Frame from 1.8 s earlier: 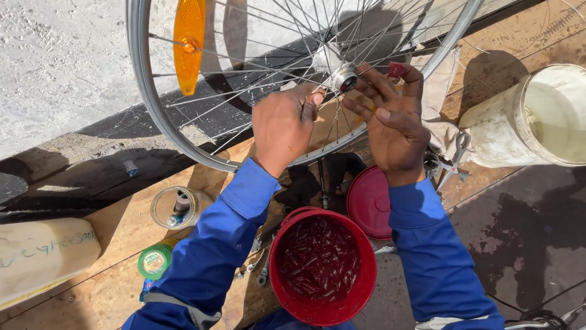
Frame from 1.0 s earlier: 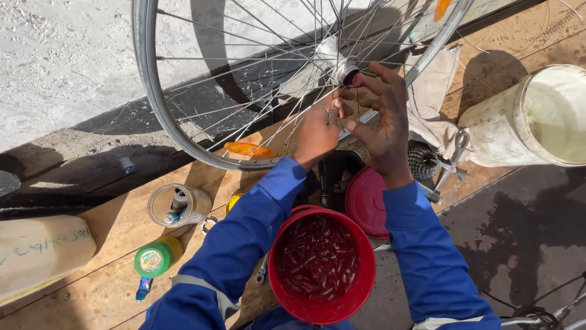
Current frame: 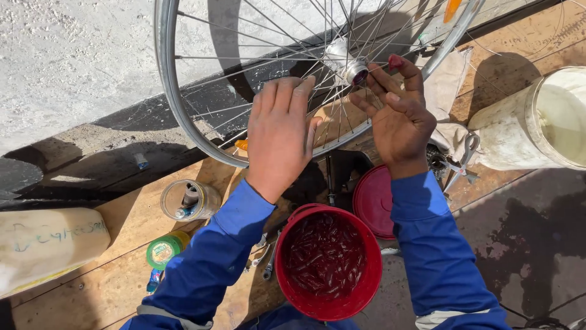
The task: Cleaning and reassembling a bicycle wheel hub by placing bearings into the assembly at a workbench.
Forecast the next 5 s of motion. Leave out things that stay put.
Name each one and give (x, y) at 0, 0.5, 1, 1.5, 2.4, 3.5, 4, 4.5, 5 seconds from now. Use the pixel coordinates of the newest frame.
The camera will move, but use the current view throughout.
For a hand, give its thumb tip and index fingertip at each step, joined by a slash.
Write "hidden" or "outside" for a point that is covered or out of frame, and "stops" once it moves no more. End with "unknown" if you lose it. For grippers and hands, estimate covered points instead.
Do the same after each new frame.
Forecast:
silver spoked bicycle wheel: (342, 59) (352, 68) (346, 71) (346, 68) (353, 66) (348, 67) (359, 66) (333, 76) (334, 73)
left hand: (319, 120)/(311, 79) (351, 120)/(348, 99) (337, 127)/(341, 118) (329, 115)/(320, 92) (352, 113)/(360, 97) (334, 113)/(322, 87) (340, 127)/(340, 99) (338, 132)/(330, 120) (337, 135)/(331, 117)
right hand: (392, 101)/(395, 61) (382, 107)/(391, 65) (361, 137)/(372, 99) (346, 136)/(359, 96) (374, 122)/(387, 77) (376, 130)/(384, 94) (389, 125)/(397, 80) (346, 139)/(355, 97) (327, 142)/(339, 96)

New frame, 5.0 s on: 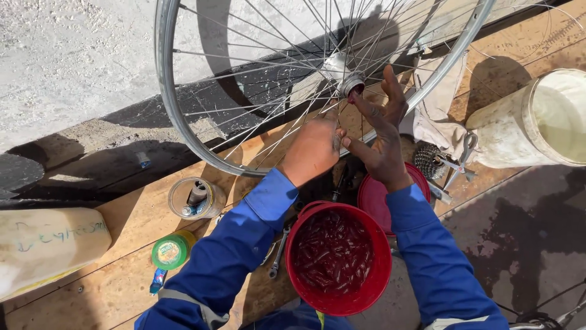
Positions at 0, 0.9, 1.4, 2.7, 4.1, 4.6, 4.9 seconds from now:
silver spoked bicycle wheel: (341, 72) (395, 46) (425, 68) (491, 62) (355, 64) (355, 61) (354, 58)
left hand: (343, 132)/(337, 115) (405, 117)/(408, 84) (409, 110)/(415, 119) (195, 31)/outside (347, 115)/(351, 74) (348, 101)/(351, 63) (348, 103)/(349, 64)
right hand: (337, 138)/(350, 92) (475, 136)/(553, 116) (584, 152)/(543, 133) outside (366, 141)/(401, 90) (361, 126)/(380, 81) (367, 120)/(371, 81)

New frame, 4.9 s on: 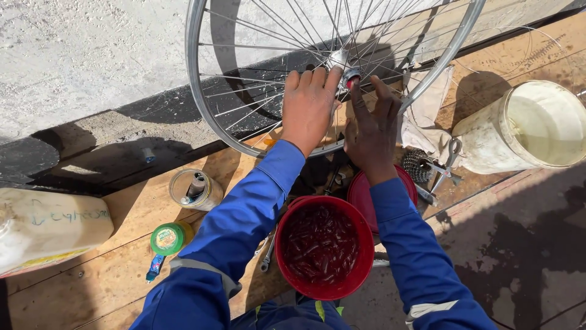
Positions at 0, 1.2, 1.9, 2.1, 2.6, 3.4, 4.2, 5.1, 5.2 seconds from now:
silver spoked bicycle wheel: (341, 64) (341, 66) (325, 57) stops
left hand: (336, 105)/(335, 69) (335, 105)/(324, 77) (305, 83)/(319, 61) (304, 82)/(321, 57) stops
right hand: (352, 119)/(353, 82) (373, 98)/(408, 60) (356, 120)/(348, 76) (354, 118)/(342, 76) (338, 120)/(335, 78) (339, 107)/(338, 68) (355, 104)/(334, 89) (331, 109)/(334, 73) (350, 97)/(347, 57)

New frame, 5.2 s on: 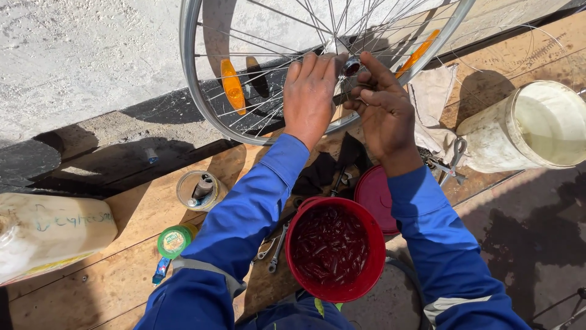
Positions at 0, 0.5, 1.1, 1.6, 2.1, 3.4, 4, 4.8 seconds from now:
silver spoked bicycle wheel: (341, 53) (340, 61) (353, 75) (356, 79) (356, 79) (356, 71) stops
left hand: (320, 83)/(341, 56) (340, 92)/(332, 73) (342, 129)/(335, 109) (305, 191)/(317, 193) (301, 198)/(315, 198) (341, 123)/(330, 100) (339, 124)/(328, 98) (340, 123)/(325, 97)
right hand: (366, 97)/(362, 57) (372, 104)/(398, 56) (379, 147)/(392, 91) (333, 251)/(314, 229) (311, 257)/(310, 233) (370, 129)/(374, 90) (376, 124)/(373, 92) (386, 107)/(380, 79)

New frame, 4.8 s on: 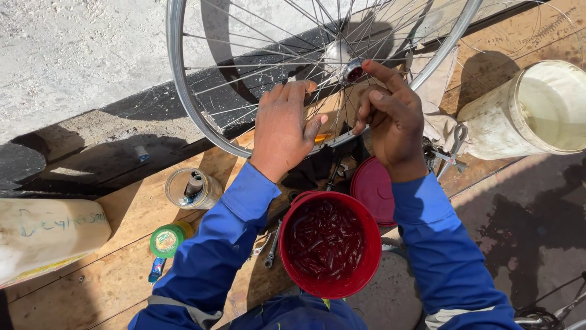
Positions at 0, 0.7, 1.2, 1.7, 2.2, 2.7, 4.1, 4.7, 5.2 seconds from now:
silver spoked bicycle wheel: (342, 60) (362, 56) (336, 62) (333, 65) stops
left hand: (327, 114)/(311, 86) (345, 126)/(341, 108) (316, 112)/(313, 87) (316, 108)/(309, 97) (320, 108)/(308, 99) (321, 111)/(309, 99) (321, 115)/(308, 100) stops
right hand: (375, 95)/(369, 65) (375, 102)/(409, 52) (366, 114)/(380, 74) (376, 116)/(345, 83) (349, 139)/(358, 88) (337, 133)/(346, 81) (337, 140)/(337, 98) (343, 127)/(343, 83) (344, 125)/(335, 96)

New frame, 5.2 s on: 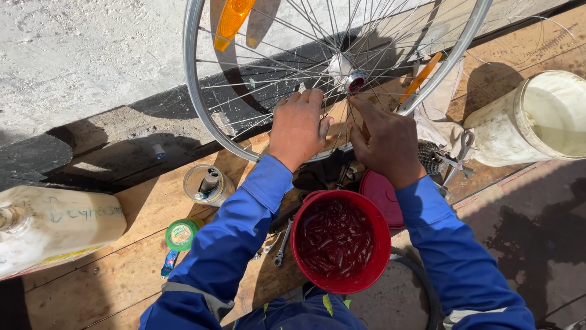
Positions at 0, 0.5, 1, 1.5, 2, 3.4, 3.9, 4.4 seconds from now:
dark grey rag: (344, 158) (344, 158) (344, 158) (344, 158) (344, 158) (383, 209) (349, 192) (368, 246)
left hand: (333, 118)/(320, 103) (333, 121)/(320, 102) (327, 124)/(318, 100) (313, 158)/(313, 144) (295, 191)/(298, 187) (377, 203)/(404, 190) (346, 171)/(369, 191) (376, 236)/(376, 234)
right hand: (356, 125)/(348, 98) (354, 129)/(348, 107) (333, 117)/(330, 80) (380, 184)/(383, 160) (389, 191)/(392, 176) (410, 218)/(439, 175) (396, 313)/(342, 253) (390, 234)/(391, 226)

